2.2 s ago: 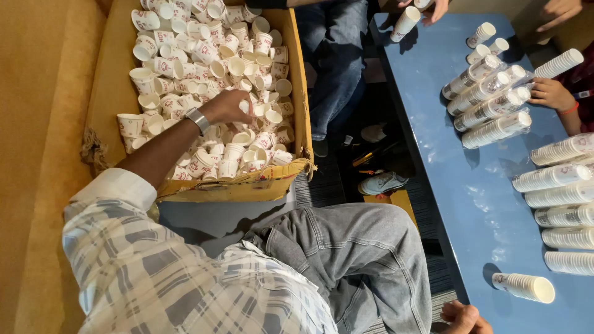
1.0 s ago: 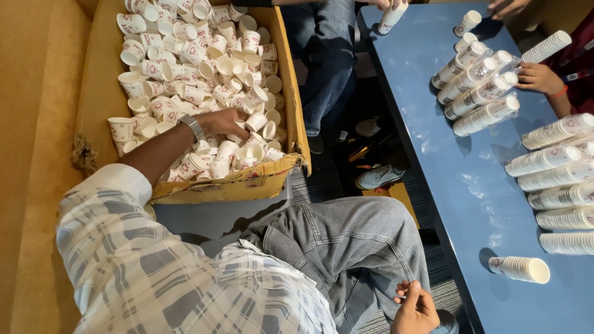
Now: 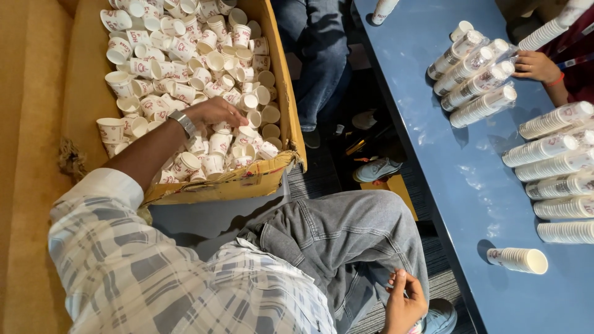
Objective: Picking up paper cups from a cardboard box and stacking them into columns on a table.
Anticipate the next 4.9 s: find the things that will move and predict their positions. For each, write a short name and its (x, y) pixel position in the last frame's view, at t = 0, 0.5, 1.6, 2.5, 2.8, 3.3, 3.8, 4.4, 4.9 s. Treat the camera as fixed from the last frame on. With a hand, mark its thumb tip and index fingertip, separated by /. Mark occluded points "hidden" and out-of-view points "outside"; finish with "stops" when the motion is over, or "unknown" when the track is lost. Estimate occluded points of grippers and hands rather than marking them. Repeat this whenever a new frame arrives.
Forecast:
short stack of white paper cups: (221, 123) (216, 83) (466, 212) (452, 238) (435, 238) (488, 234) (464, 232) (461, 238) (467, 238)
left hand: (244, 124)/(243, 124) (217, 76)/(220, 70) (491, 223)/(498, 220) (497, 234)/(463, 218) (480, 242)/(459, 227) (532, 208)/(505, 228) (477, 223)/(482, 231) (475, 227)/(481, 239) (481, 228)/(488, 241)
right hand: (402, 271)/(397, 270) (408, 273)/(403, 271) (463, 250)/(476, 240) (458, 250)/(461, 236) (442, 238)/(442, 224) (488, 248)/(501, 239) outside outside outside

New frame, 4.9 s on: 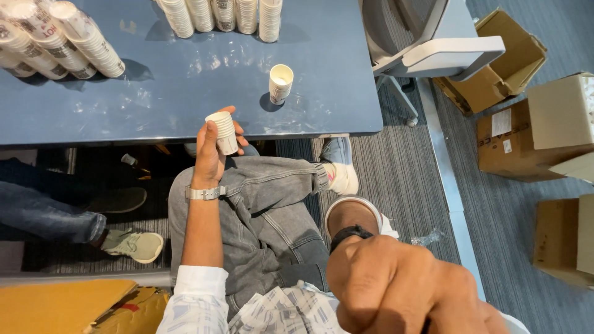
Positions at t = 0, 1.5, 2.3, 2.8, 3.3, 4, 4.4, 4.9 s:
short stack of white paper cups: (223, 133) (240, 122) (239, 121) (237, 123) (238, 121) (236, 124) (235, 123) (232, 132)
white paper cup: hidden (303, 73) (285, 91) hidden hidden hidden hidden hidden
white paper cup: hidden hidden hidden (263, 96) (286, 81) hidden hidden hidden
left hand: (209, 122)/(233, 109) (250, 121)/(244, 106) (247, 120)/(244, 108) (242, 119)/(243, 106) (246, 119)/(245, 106) (243, 120)/(245, 109) (245, 121)/(245, 111) (238, 125)/(241, 115)
right hand: outside (314, 84)/(313, 80) (260, 125)/(262, 107) (280, 105)/(278, 97) (289, 92)/(291, 78) (265, 111)/(274, 89) (250, 125)/(248, 122) (290, 86)/(286, 78)

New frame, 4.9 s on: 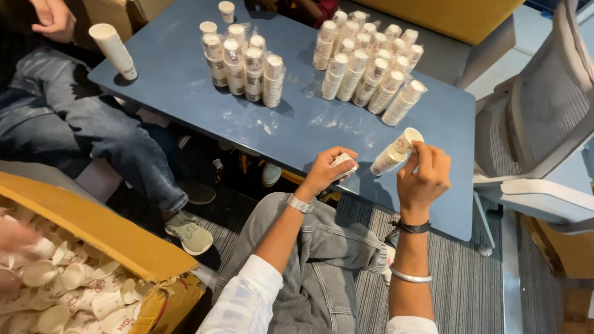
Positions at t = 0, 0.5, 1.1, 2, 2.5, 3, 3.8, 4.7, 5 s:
white paper cup: (407, 141) (393, 148) hidden hidden hidden hidden hidden hidden hidden
white paper cup: hidden hidden (360, 158) (397, 150) hidden hidden hidden hidden hidden
white paper cup: hidden hidden hidden hidden (361, 160) (406, 144) (405, 148) hidden hidden
right hand: (416, 149)/(416, 142) (397, 156)/(398, 146) (373, 163)/(373, 161) (369, 170)/(368, 161) (374, 168)/(374, 163) (418, 155)/(418, 143) (360, 176)/(361, 172) (414, 150)/(417, 145) (388, 159)/(412, 136)

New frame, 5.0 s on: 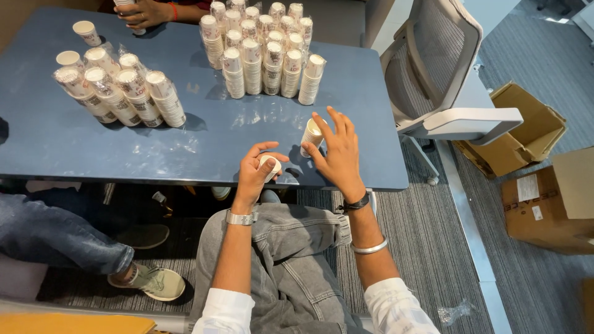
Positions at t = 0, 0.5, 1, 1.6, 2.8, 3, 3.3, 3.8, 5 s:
left hand: (273, 159)/(276, 144) (262, 156)/(274, 143) (259, 160)/(273, 144) (260, 158)/(275, 144) (256, 157)/(260, 133) (254, 158)/(259, 132) (258, 161)/(262, 135) (256, 160)/(265, 138) (246, 152)/(271, 144)
right hand: (302, 144)/(314, 115) (276, 175)/(277, 167) (315, 136)/(313, 129) (402, 259)/(364, 219) (398, 328)/(389, 332) outside (390, 322)/(395, 317) (277, 175)/(278, 161) (299, 147)/(309, 116)

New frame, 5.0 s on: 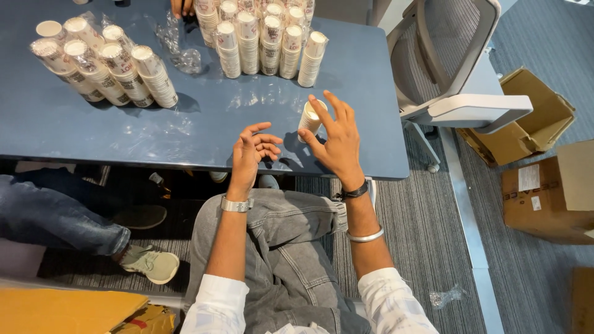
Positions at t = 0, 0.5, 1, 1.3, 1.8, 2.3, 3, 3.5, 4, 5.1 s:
bunch of white paper cups: hidden hidden hidden hidden hidden outside outside outside (222, 112) (238, 132)
right hand: (299, 130)/(312, 97) (292, 158)/(296, 149) (272, 184)/(277, 171) (277, 191)/(283, 176) unknown

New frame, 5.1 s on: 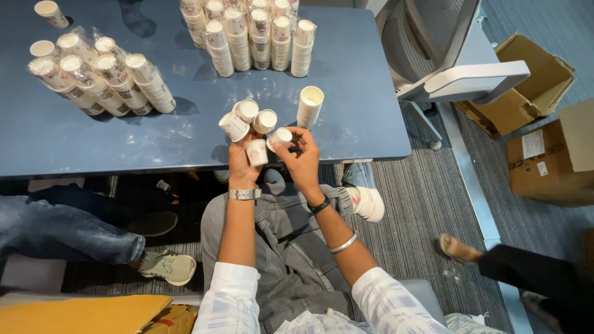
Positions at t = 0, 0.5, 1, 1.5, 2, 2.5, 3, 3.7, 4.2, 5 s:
bunch of white paper cups: (251, 127) (248, 119) (266, 125) (270, 130) (279, 132) (290, 138) (295, 138) (279, 147) (262, 152) (296, 151)
white paper cup: (280, 140) (267, 154) (287, 161) (290, 170) (304, 166) (304, 168) (310, 170) (290, 182) (294, 199) hidden
left hand: (239, 129)/(247, 118) (237, 123)/(242, 111) (256, 133)/(263, 125) (260, 137)/(265, 133) (262, 135)/(269, 133) (283, 143)/(283, 134) (262, 136)/(261, 135) (273, 138)/(285, 130) (228, 131)/(264, 136) (296, 159)/(302, 150)
right hand: (274, 145)/(284, 130) (282, 131)/(292, 125) (288, 134)/(300, 118) (288, 144)/(292, 137) (310, 139)/(315, 130) (309, 139)/(310, 132) (314, 143)/(310, 136) (302, 152)/(292, 149) (298, 166)/(282, 174) (336, 135)/(314, 149)

